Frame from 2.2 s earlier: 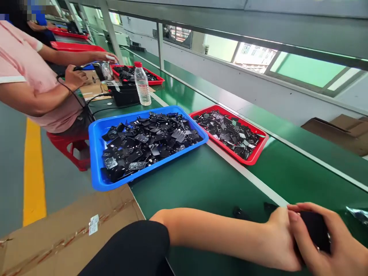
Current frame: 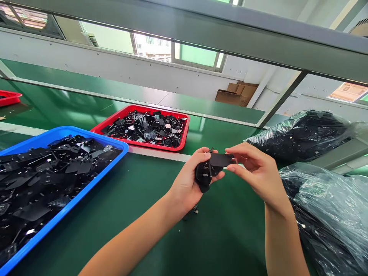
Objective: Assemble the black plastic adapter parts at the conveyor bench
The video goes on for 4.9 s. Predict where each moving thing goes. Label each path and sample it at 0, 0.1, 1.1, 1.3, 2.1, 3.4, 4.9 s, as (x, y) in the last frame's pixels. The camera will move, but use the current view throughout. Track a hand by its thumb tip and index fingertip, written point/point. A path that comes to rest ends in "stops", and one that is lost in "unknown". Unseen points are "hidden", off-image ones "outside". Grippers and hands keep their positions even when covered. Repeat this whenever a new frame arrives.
handful of black plastic parts: (204, 175) (204, 175) (199, 169) (197, 168) (194, 165) (192, 169) (186, 159)
flat black plastic adapter plates: (221, 160) (223, 160) (242, 155) (243, 169) hidden (210, 185) (220, 175)
left hand: (209, 155)/(209, 152) (210, 155)/(210, 152) (204, 154)/(206, 155) (200, 152)/(202, 153) (195, 151)/(198, 152) (194, 150)/(198, 152) (189, 144)/(191, 144)
right hand: (227, 166)/(226, 154) (229, 165)/(229, 152) (244, 147)/(236, 138) (233, 154)/(226, 151) (199, 176)/(198, 178) (199, 184)/(198, 187) (223, 150)/(211, 157)

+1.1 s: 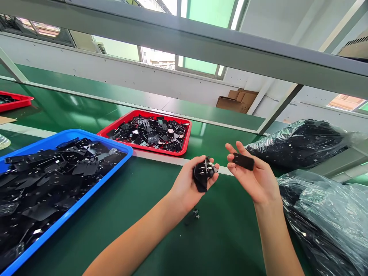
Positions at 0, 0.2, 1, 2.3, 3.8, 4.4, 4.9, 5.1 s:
handful of black plastic parts: (202, 173) (201, 172) (198, 170) (196, 173) (191, 164) (203, 174) (204, 174) (207, 182)
flat black plastic adapter plates: (243, 161) (244, 175) hidden (213, 189) (223, 179) (230, 170) (248, 166) (247, 171)
left hand: (207, 159)/(209, 160) (204, 157)/(206, 158) (199, 156)/(202, 157) (198, 155)/(202, 157) (193, 150)/(195, 149) (213, 157)/(215, 154) (211, 161)/(222, 159) (215, 168)/(233, 165)
right hand: (245, 153)/(237, 144) (234, 160)/(228, 157) (203, 180)/(201, 182) (203, 187)/(202, 190) (226, 156)/(214, 162) (214, 166)/(214, 168) (231, 163)/(227, 161) (229, 168)/(224, 163)

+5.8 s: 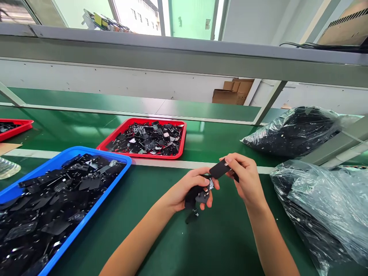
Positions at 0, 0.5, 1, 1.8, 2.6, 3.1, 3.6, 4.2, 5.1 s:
handful of black plastic parts: (197, 195) (195, 191) (199, 191) (197, 187) (195, 181) (196, 180) (197, 180) (196, 180) (194, 185)
flat black plastic adapter plates: (232, 172) (240, 175) (227, 169) (231, 166) (227, 167) (212, 176) (217, 175) (220, 173) (228, 168)
left hand: (210, 183)/(221, 177) (203, 170)/(216, 181) (210, 170)/(209, 175) (206, 164)/(206, 175) (200, 161)/(203, 170) (198, 159)/(199, 162) (202, 160)/(204, 164) (208, 166)/(205, 169) (204, 162)/(213, 177)
right hand: (225, 158)/(220, 163) (225, 170)/(217, 169) (217, 163)/(210, 155) (238, 146)/(227, 149) (214, 165)/(214, 167) (198, 175)/(196, 168) (206, 170)/(206, 178) (207, 171)/(206, 172) (214, 167)/(211, 161)

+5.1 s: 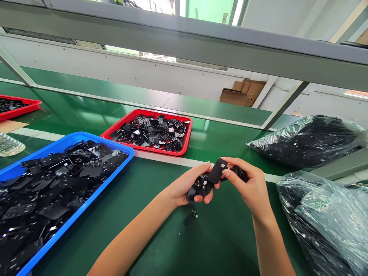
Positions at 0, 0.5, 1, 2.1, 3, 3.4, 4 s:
handful of black plastic parts: (200, 187) (200, 193) (204, 190) (206, 178) (201, 171) (205, 176) (204, 173)
flat black plastic adapter plates: (239, 173) (243, 173) (242, 171) (230, 168) (234, 171) (236, 172) (235, 180)
left hand: (212, 163)/(221, 181) (220, 179)/(214, 185) (222, 176)/(216, 187) (214, 176)/(214, 180) (217, 176)/(212, 169) (221, 180)/(218, 173) (217, 175)/(219, 168)
right hand: (224, 170)/(220, 163) (228, 168)/(227, 162) (229, 165)/(227, 162) (217, 165)/(216, 164) (217, 174)/(219, 157) (228, 165)/(227, 169) (228, 166)/(229, 170)

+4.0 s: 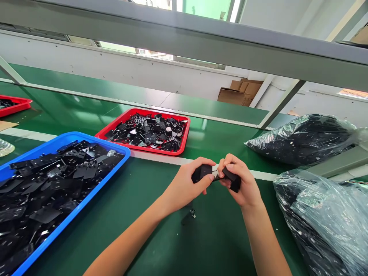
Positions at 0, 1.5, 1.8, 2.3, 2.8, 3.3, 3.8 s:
handful of black plastic parts: (202, 173) (197, 177) (197, 177) (199, 177) (197, 182) (197, 181) (193, 177)
flat black plastic adapter plates: (232, 180) (217, 181) (217, 182) (222, 183) (224, 182) (227, 185) (229, 180)
left hand: (215, 175)/(216, 168) (211, 185)/(209, 157) (212, 187)/(209, 155) (214, 186)/(214, 170) (214, 179)/(212, 189) (213, 174)/(210, 186) (203, 171)/(206, 171)
right hand: (226, 166)/(227, 169) (207, 176)/(210, 183) (207, 179)/(207, 187) (215, 177)/(220, 192) (221, 169)/(220, 185) (222, 173)/(220, 188) (227, 163)/(220, 180)

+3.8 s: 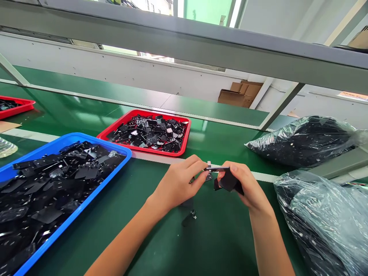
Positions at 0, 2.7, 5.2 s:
handful of black plastic parts: (194, 178) (209, 199) (208, 201)
flat black plastic adapter plates: (229, 181) hidden (227, 196)
left hand: (204, 171)/(207, 171) (220, 212)/(218, 196) (229, 214)/(224, 208)

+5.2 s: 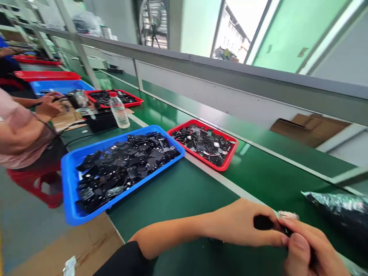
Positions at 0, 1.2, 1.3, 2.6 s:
handful of black plastic parts: (263, 223) (267, 215) (267, 215) (255, 201)
flat black plastic adapter plates: (289, 232) (311, 233) (310, 232) (308, 236)
left hand: (293, 249)/(282, 242) (299, 228)/(282, 227) (298, 227)/(282, 228) (279, 207)/(266, 216)
right hand: (283, 238)/(276, 229) (301, 234)/(312, 215) (303, 236)/(318, 217) (305, 215)/(293, 206)

